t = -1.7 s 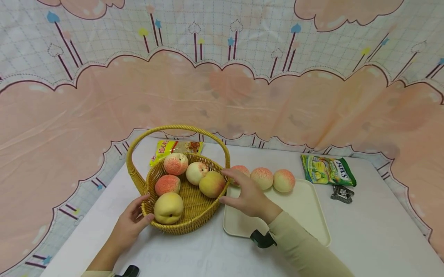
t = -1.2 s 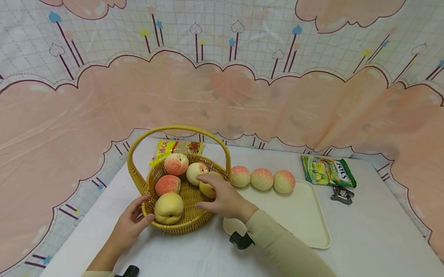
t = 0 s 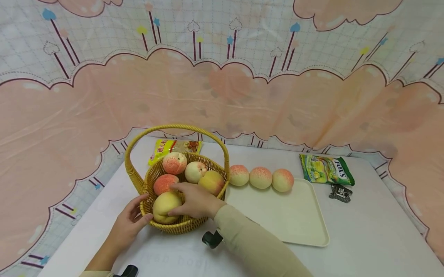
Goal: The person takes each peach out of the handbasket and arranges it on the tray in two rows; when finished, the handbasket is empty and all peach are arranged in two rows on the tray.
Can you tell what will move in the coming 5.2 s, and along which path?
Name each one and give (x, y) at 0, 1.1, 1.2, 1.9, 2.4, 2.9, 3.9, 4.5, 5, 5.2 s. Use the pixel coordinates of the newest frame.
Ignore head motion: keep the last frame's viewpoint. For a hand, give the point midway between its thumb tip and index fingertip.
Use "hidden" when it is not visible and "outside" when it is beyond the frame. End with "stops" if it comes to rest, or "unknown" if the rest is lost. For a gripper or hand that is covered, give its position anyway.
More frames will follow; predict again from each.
large yellow peach with red blush: (167, 208) (170, 209) (170, 209) (170, 210) (174, 204) (189, 194) (224, 184) (229, 183) (256, 181) (267, 180)
right hand: (164, 199) (165, 201) (165, 202) (164, 206) (169, 198) (185, 191) (220, 184) (226, 181) (253, 181) (266, 181)

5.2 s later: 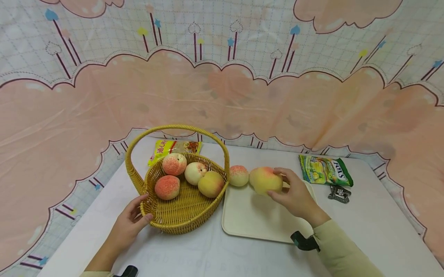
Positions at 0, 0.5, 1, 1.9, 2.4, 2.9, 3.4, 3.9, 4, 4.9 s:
large yellow peach with red blush: (267, 181) (292, 182) (306, 181) (308, 183) (307, 183) stops
right hand: (265, 182) (290, 183) (306, 182) (306, 183) (304, 181) stops

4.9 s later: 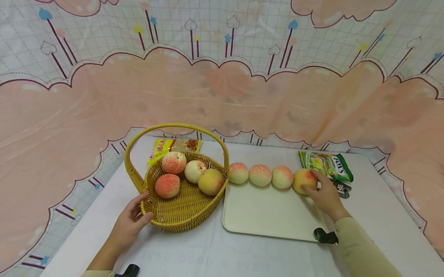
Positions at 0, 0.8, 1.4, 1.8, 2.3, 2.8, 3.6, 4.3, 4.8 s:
right hand: (301, 177) (289, 173) (244, 183) (215, 192) (198, 185) (196, 181) stops

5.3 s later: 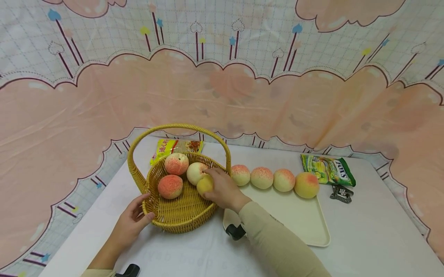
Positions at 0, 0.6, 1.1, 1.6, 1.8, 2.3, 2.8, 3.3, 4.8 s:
large yellow peach with red blush: (207, 185) (206, 185) (209, 185) (224, 188) (225, 190) (224, 187) (222, 186) (231, 187) (243, 197)
right hand: (200, 181) (199, 180) (203, 181) (218, 184) (220, 186) (219, 187) (218, 188) (227, 188) (239, 193)

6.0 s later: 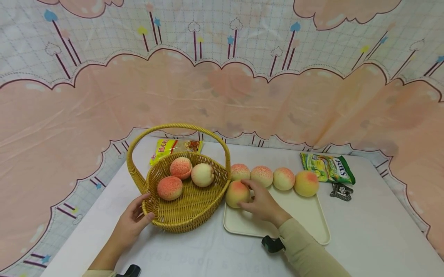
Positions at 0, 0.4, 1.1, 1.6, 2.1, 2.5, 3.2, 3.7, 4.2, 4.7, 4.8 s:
large yellow peach with red blush: (238, 195) (237, 197) (237, 208) (236, 214) stops
right hand: (235, 192) (235, 195) (235, 206) (234, 211) (233, 214) (233, 214) (234, 205) (218, 187) (196, 176) (192, 175) (192, 176)

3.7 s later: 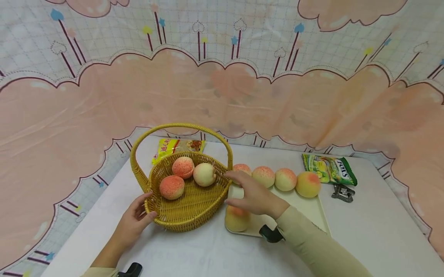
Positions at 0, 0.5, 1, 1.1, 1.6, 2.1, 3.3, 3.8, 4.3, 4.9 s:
pale peach with pink speckles: (205, 175) (205, 175) (203, 175) (203, 175) (203, 178) (204, 182) (205, 186) (205, 182) (207, 183) (224, 186)
right hand: (220, 187) (199, 176) (194, 175) (194, 175) (195, 177) (197, 179) (200, 184) (200, 179) (202, 181) (219, 184)

